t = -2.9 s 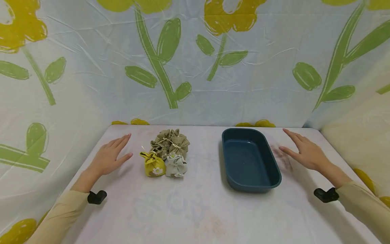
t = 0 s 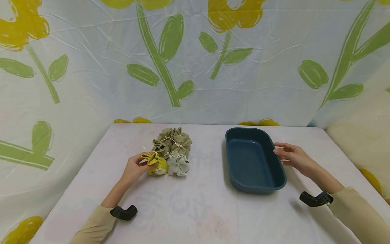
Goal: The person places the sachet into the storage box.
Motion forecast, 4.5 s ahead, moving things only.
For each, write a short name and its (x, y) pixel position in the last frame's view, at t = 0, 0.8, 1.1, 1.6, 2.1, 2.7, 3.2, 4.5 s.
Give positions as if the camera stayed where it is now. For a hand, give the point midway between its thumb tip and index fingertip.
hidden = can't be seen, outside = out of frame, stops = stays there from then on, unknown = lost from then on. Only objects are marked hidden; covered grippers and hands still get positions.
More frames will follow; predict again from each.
yellow sachet: (157, 165) (157, 164) (157, 164) (156, 167) (155, 168) (161, 168) (174, 167) (234, 163)
left hand: (162, 160) (162, 160) (162, 160) (160, 160) (159, 160) (166, 160) (179, 158) (241, 156)

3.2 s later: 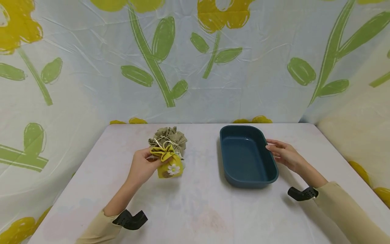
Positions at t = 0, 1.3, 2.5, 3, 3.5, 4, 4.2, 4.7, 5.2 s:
yellow sachet: (169, 164) (227, 159) (244, 135) (245, 135) (246, 132) (246, 134) (246, 134) (249, 136) (249, 136)
left hand: (174, 155) (233, 151) (252, 128) (253, 129) (254, 126) (254, 127) (253, 127) (256, 129) (256, 129)

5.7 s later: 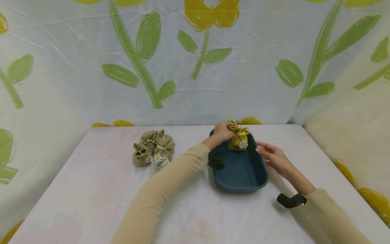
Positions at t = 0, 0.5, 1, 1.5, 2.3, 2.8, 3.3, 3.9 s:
left hand: (245, 132) (241, 131) (233, 127) (222, 124) (195, 126) (182, 132) (169, 144) (166, 159)

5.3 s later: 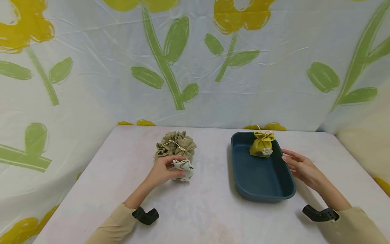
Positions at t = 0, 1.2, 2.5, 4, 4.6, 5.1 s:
light gray sachet: (183, 170) (185, 172) (201, 171) (240, 151) (248, 143) (248, 141)
left hand: (192, 166) (192, 168) (210, 164) (248, 145) (256, 140) (256, 139)

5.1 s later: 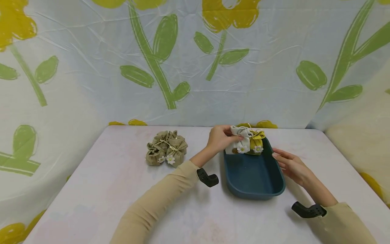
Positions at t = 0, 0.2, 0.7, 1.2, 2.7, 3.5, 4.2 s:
left hand: (247, 138) (248, 137) (247, 137) (242, 137) (230, 132) (204, 132) (179, 148)

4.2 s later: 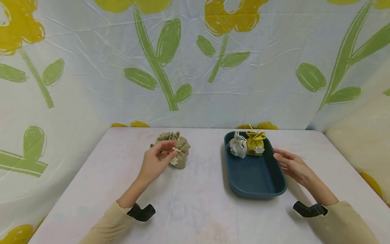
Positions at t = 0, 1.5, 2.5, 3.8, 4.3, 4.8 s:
left hand: (182, 148) (149, 152) (163, 151) (165, 154) (163, 154) (160, 155)

